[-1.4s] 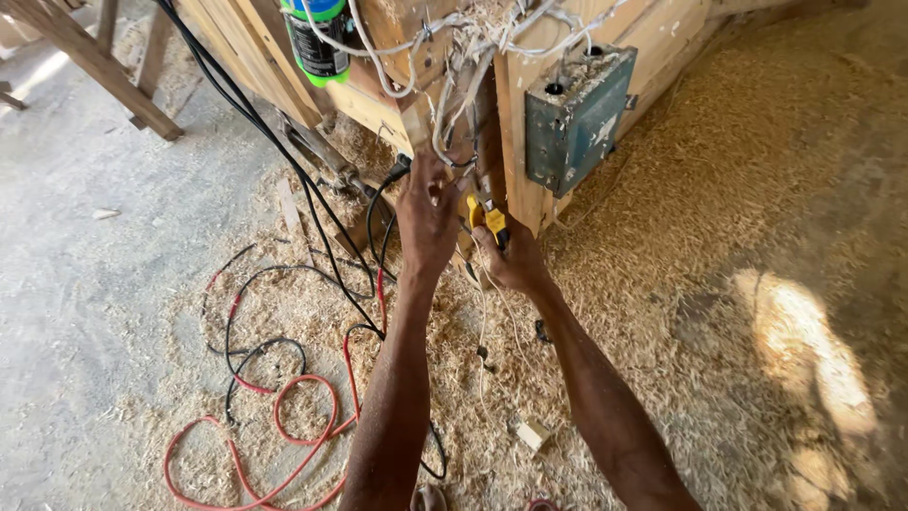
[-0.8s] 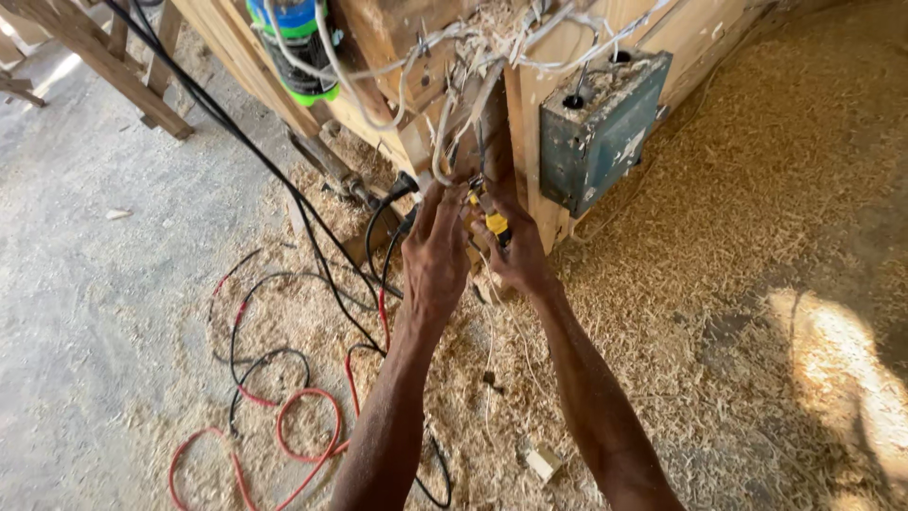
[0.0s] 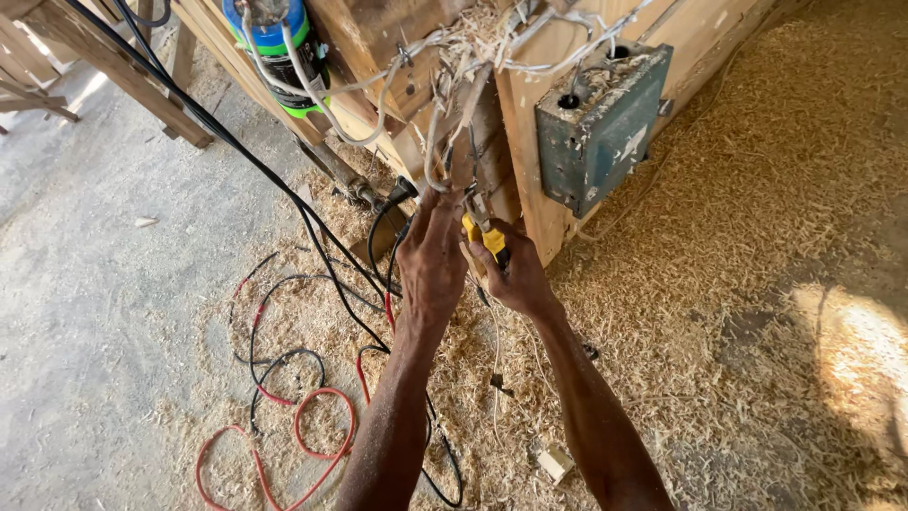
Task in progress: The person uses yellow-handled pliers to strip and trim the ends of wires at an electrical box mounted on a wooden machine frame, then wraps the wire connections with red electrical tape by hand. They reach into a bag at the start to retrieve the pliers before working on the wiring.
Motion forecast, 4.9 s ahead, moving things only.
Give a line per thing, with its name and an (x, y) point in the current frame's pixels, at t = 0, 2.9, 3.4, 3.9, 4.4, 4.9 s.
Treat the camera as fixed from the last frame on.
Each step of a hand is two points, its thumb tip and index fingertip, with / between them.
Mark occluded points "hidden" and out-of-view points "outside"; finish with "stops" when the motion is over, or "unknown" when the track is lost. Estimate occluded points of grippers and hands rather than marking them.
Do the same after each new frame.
yellow-handled pliers: (485, 233) hidden (559, 273) (598, 253) (598, 236) (599, 230)
thin white electrical wire: (465, 194) hidden hidden (510, 190) (517, 187) (518, 188)

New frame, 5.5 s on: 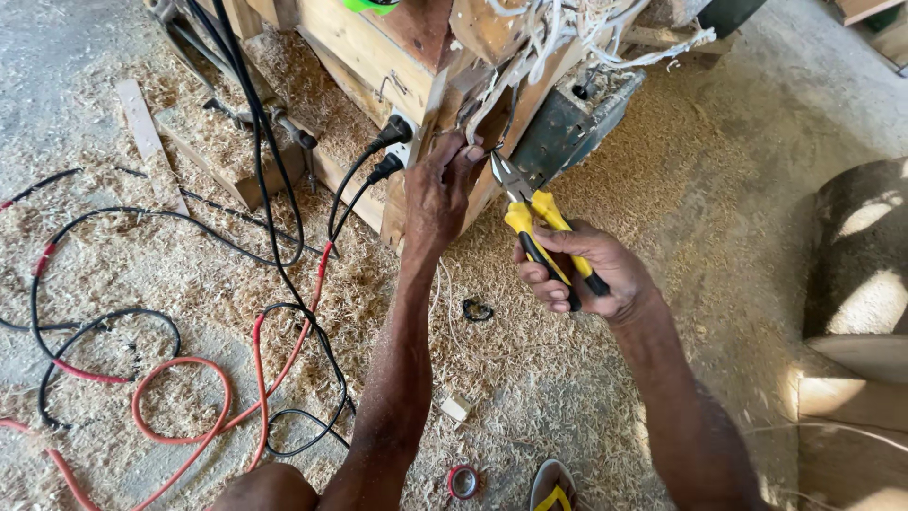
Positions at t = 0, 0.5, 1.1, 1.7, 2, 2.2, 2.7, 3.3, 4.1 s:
yellow-handled pliers: (533, 217) (500, 234) (472, 218) (526, 217) (544, 207) (553, 208) (565, 210) (554, 200) (479, 229)
thin white electrical wire: (480, 153) (481, 159) (470, 159) (489, 163) (490, 159) (493, 161) (487, 162) (484, 169) (481, 175)
left hand: (473, 148)/(473, 150) (462, 154)/(472, 150) (451, 159)/(453, 158) (482, 159)/(476, 152) (490, 157)/(478, 158) (487, 162)/(485, 151) (491, 154)/(486, 147) (510, 148)/(506, 142) (465, 177)/(468, 179)
right hand: (544, 231)/(522, 256) (487, 246)/(472, 257) (455, 235)/(446, 237) (523, 256)/(521, 254) (543, 245)/(554, 252) (547, 245)/(572, 255) (573, 238)/(599, 250) (553, 232)/(523, 200) (466, 246)/(462, 233)

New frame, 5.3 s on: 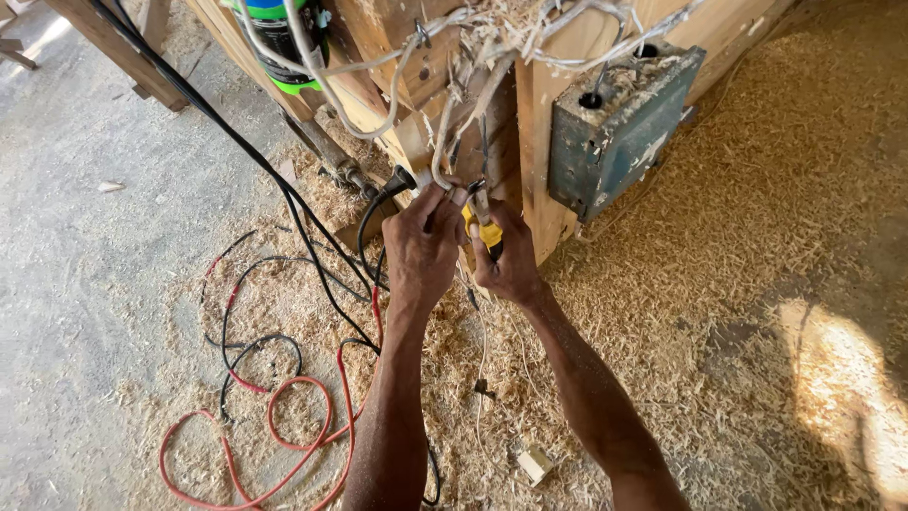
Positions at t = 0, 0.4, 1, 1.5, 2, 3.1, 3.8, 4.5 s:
yellow-handled pliers: (485, 227) (486, 241) (546, 253) (584, 246) (588, 248) (594, 258) (598, 263) (579, 273)
thin white electrical wire: (470, 190) (469, 196) (483, 202) (500, 203) (506, 205) (476, 203) (487, 203) (486, 203)
left hand: (458, 192)/(463, 185) (456, 192)/(459, 180) (498, 233)/(469, 178) (523, 221)/(493, 181) (515, 204)/(505, 187) (479, 191)/(466, 162) (483, 199)/(484, 175) (481, 202)/(480, 182)
right hand: (472, 227)/(476, 205) (473, 254)/(466, 259) (541, 289)/(544, 279) (564, 286)/(584, 294) (554, 279)/(586, 299) (555, 288)/(574, 303) (569, 302)/(589, 318) (551, 300)/(560, 309)

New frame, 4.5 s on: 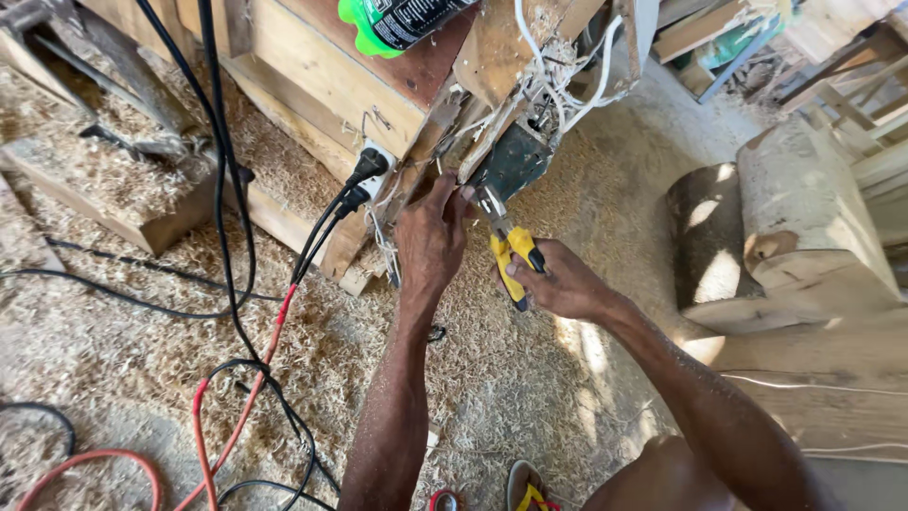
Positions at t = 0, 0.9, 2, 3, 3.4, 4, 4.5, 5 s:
yellow-handled pliers: (511, 246) (520, 240) (516, 239) (515, 397) (544, 417) stops
red electrical tape roll: (444, 502) (444, 502) (444, 502) (444, 502) outside (405, 347) (505, 263) (494, 251)
thin white electrical wire: (470, 187) (473, 188) hidden hidden (471, 199) (496, 210) stops
left hand: (468, 186)/(461, 169) (439, 199)/(445, 150) (452, 209)/(454, 156) (431, 217)/(443, 216) (434, 204)/(422, 167) (423, 253)/(430, 232) (477, 274)/(481, 251) (473, 267)/(472, 238)
right hand: (506, 265)/(501, 273) (487, 259)/(481, 257) (489, 258)/(484, 249) (479, 395)/(481, 372) outside (425, 356)/(419, 353) (536, 277)/(511, 270) (520, 265)/(518, 247)

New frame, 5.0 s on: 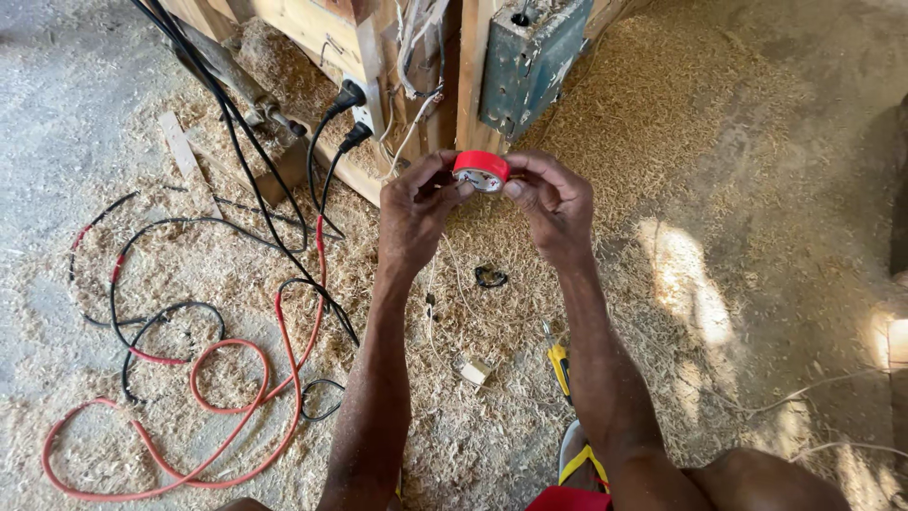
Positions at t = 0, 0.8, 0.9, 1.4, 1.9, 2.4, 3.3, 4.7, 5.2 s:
red electrical tape roll: (481, 170) (464, 200) (467, 206) (462, 178) (444, 107) (433, 107) (431, 61) (424, 66) (425, 69)
thin white electrical wire: (424, 108) (424, 108) (424, 108) (424, 108) (432, 96) (430, 94) (415, 85) (434, 91) (436, 91)
left hand: (466, 191)/(462, 160) (456, 190)/(463, 176) (456, 199)/(466, 187) (449, 171)/(453, 158) (414, 98)/(396, 70) (415, 92)/(404, 65) (424, 99)/(394, 59) (429, 99)/(399, 63) (430, 104)/(399, 68)
right hand: (511, 184)/(509, 164) (487, 198)/(488, 194) (491, 195)/(492, 194) (472, 194)/(467, 196) (437, 121)/(440, 134) (427, 118)/(423, 127) (433, 48)/(429, 22) (425, 99)/(433, 84) (433, 108)/(442, 91)

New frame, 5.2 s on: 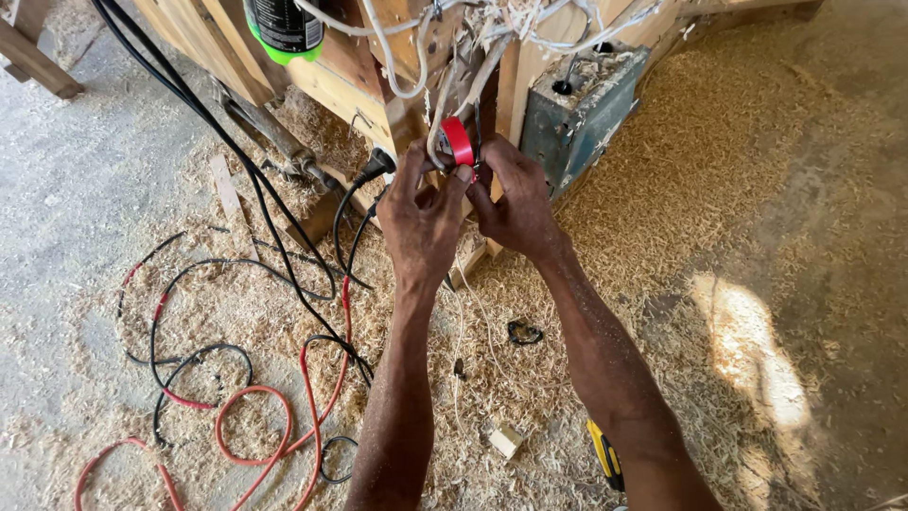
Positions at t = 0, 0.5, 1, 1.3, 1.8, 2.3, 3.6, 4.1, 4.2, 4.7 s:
red electrical tape roll: (455, 143) (462, 149) (468, 149) (461, 155) (460, 156) (468, 159) (503, 191) (509, 182) (509, 180) (496, 168)
thin white electrical wire: (465, 175) (460, 188) (465, 183) (467, 193) (467, 180) (475, 182) (460, 174) stops
left hand: (462, 173)/(430, 136) (449, 165)/(442, 160) (459, 159)/(444, 139) (459, 161)/(448, 139) (464, 172)/(435, 134) (483, 177)/(458, 158) (471, 184)/(452, 170) (470, 185)/(454, 170) stops
right hand: (465, 177)/(474, 161) (465, 179)/(458, 155) (527, 158)/(513, 159) (476, 185)/(470, 155) (468, 188)/(477, 169) (482, 187)/(487, 166) (514, 194)/(518, 180) (517, 186)/(521, 165) (514, 184)/(522, 158) (492, 173)/(503, 138)

